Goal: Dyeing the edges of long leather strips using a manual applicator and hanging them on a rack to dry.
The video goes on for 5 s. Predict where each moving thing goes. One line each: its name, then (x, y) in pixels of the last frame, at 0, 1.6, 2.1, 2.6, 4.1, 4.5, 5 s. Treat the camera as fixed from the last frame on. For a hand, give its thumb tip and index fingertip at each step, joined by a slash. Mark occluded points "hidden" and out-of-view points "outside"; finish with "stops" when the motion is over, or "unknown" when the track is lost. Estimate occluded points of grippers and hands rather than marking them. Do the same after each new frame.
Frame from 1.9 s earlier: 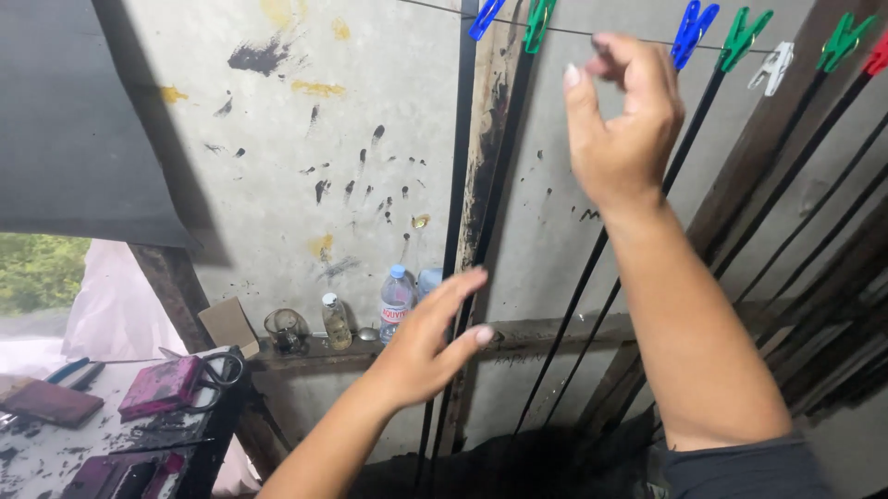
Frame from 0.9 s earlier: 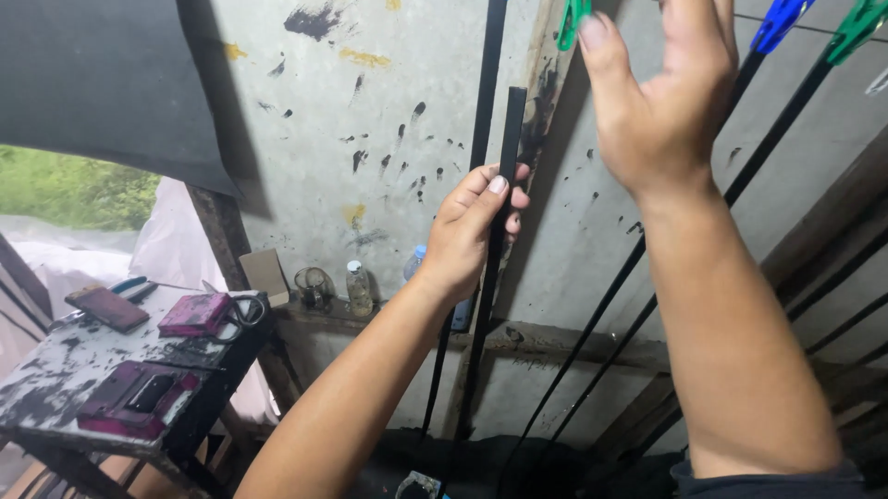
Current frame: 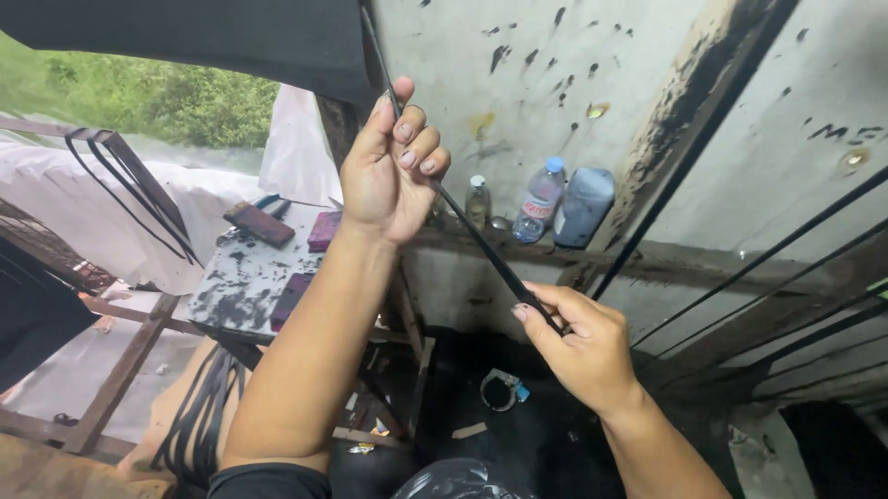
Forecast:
long black leather strip: (499, 266) (275, 297) (172, 320) (195, 388) (212, 278) (218, 275) (238, 282)
right hand: (521, 312)/(525, 286) (462, 342)/(468, 330) (420, 323)/(420, 310) (294, 381)/(301, 373) (328, 303)/(321, 301) (323, 302)/(315, 302) (345, 304)/(336, 304)

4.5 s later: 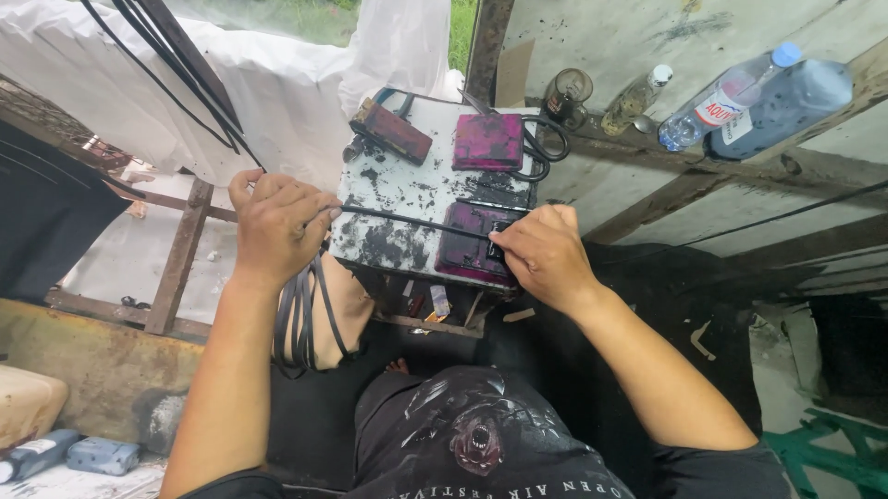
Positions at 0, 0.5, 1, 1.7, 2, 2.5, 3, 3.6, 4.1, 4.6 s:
long black leather strip: (402, 218) (428, 228) (483, 238) (550, 252) (564, 254) (522, 245) (438, 233) (454, 235) (515, 245) (562, 258)
left hand: (332, 206)/(336, 203) (360, 214)/(366, 215) (416, 226)/(420, 226) (499, 234)/(497, 238) (513, 243)/(513, 242) (508, 242)/(508, 235) (368, 231)/(374, 221) (393, 226)/(396, 220) (454, 229)/(456, 230) (501, 240)/(501, 239)
right hand: (503, 241)/(495, 242) (529, 244)/(520, 245) (584, 257)/(574, 257) (657, 274)/(647, 273) (665, 274)/(664, 267) (552, 254)/(541, 254) (528, 247)/(515, 245) (544, 251)/(531, 248) (599, 266)/(587, 264) (644, 279)/(629, 277)

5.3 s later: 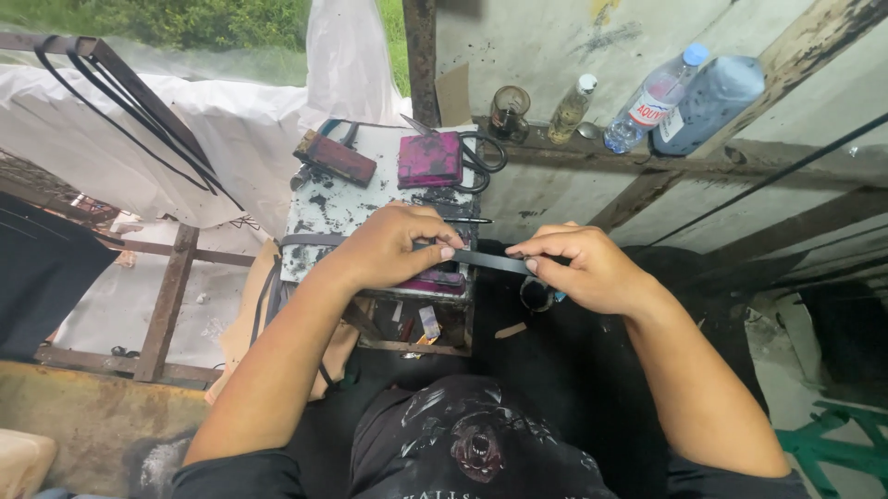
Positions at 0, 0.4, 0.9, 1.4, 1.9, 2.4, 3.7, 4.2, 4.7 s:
long black leather strip: (488, 261) (407, 247) (413, 247) (465, 252) (514, 262) (525, 271) (411, 247) (464, 253) (515, 263)
left hand: (452, 252)/(459, 249) (337, 247)/(342, 239) (344, 244)/(347, 239) (392, 244)/(394, 244) (446, 248)/(446, 249) (465, 255)/(465, 255) (340, 240)/(340, 236) (393, 242)/(394, 243) (442, 253)/(442, 251)
right hand: (532, 261)/(512, 257) (509, 253)/(492, 251) (503, 258)/(486, 252) (553, 268)/(535, 261) (604, 284)/(586, 276) (601, 275)/(581, 271) (503, 260)/(488, 253) (552, 268)/(535, 260) (601, 282)/(583, 274)

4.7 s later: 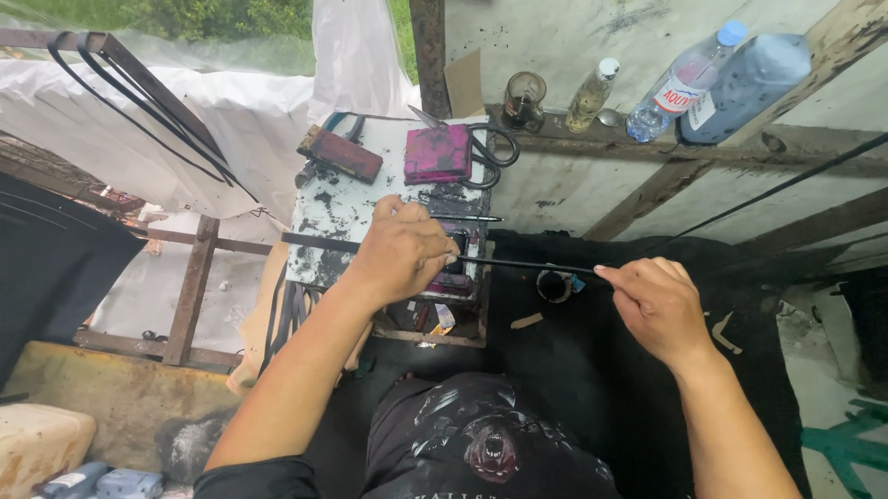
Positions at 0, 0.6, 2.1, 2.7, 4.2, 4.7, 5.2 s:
long black leather strip: (527, 265) (530, 263) (474, 253) (528, 260) (427, 242) (473, 248) (520, 257)
left hand: (450, 254)/(450, 252) (478, 252)/(482, 250) (399, 244)/(399, 242) (453, 254)/(453, 250) (356, 234)/(354, 228) (402, 238)/(401, 237) (447, 243)/(447, 242)
right hand: (619, 284)/(599, 276) (591, 268)/(566, 264) (569, 269)/(550, 262) (624, 282)/(605, 275) (516, 258)/(501, 248) (566, 265)/(551, 256) (611, 277)/(594, 272)

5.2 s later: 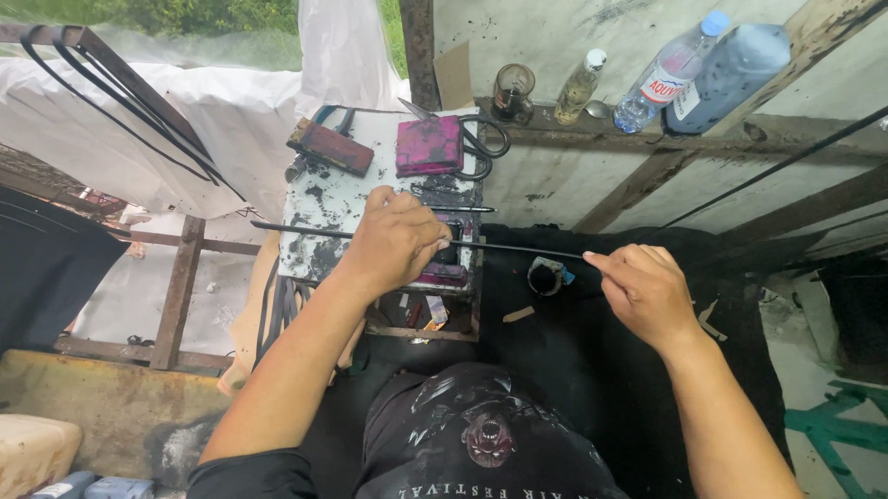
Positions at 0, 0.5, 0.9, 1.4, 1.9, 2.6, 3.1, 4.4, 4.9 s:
long black leather strip: (516, 249) (532, 253) (506, 242) (417, 232) (418, 240) (496, 249) (540, 264) (444, 238) (479, 245)
left hand: (444, 237)/(444, 236) (460, 231)/(464, 223) (457, 230)/(461, 221) (327, 225)/(329, 216) (336, 230)/(339, 228) (415, 238)/(415, 236) (448, 244)/(450, 241) (361, 232)/(359, 225) (396, 234)/(395, 234)
right hand: (606, 267)/(589, 262) (607, 258)/(587, 253) (546, 249)/(527, 242) (520, 248)/(502, 241) (513, 252)/(493, 245) (588, 267)/(570, 259) (626, 271)/(606, 265) (540, 249)/(524, 247) (572, 258)/(555, 255)

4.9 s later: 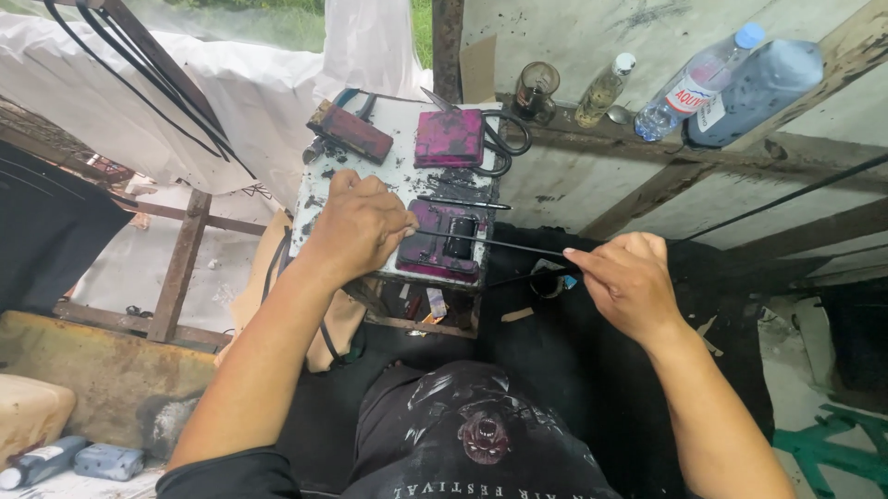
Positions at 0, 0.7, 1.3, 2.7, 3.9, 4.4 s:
long black leather strip: (494, 243) (532, 252) (583, 263) (825, 367) outside outside
left hand: (412, 226)/(411, 226) (443, 231)/(446, 230) (493, 238)/(494, 246) (846, 217)/(860, 200) unknown
right hand: (586, 263)/(570, 259) (628, 274)/(613, 274) (681, 300)/(664, 289) (873, 303)/(860, 285) outside outside

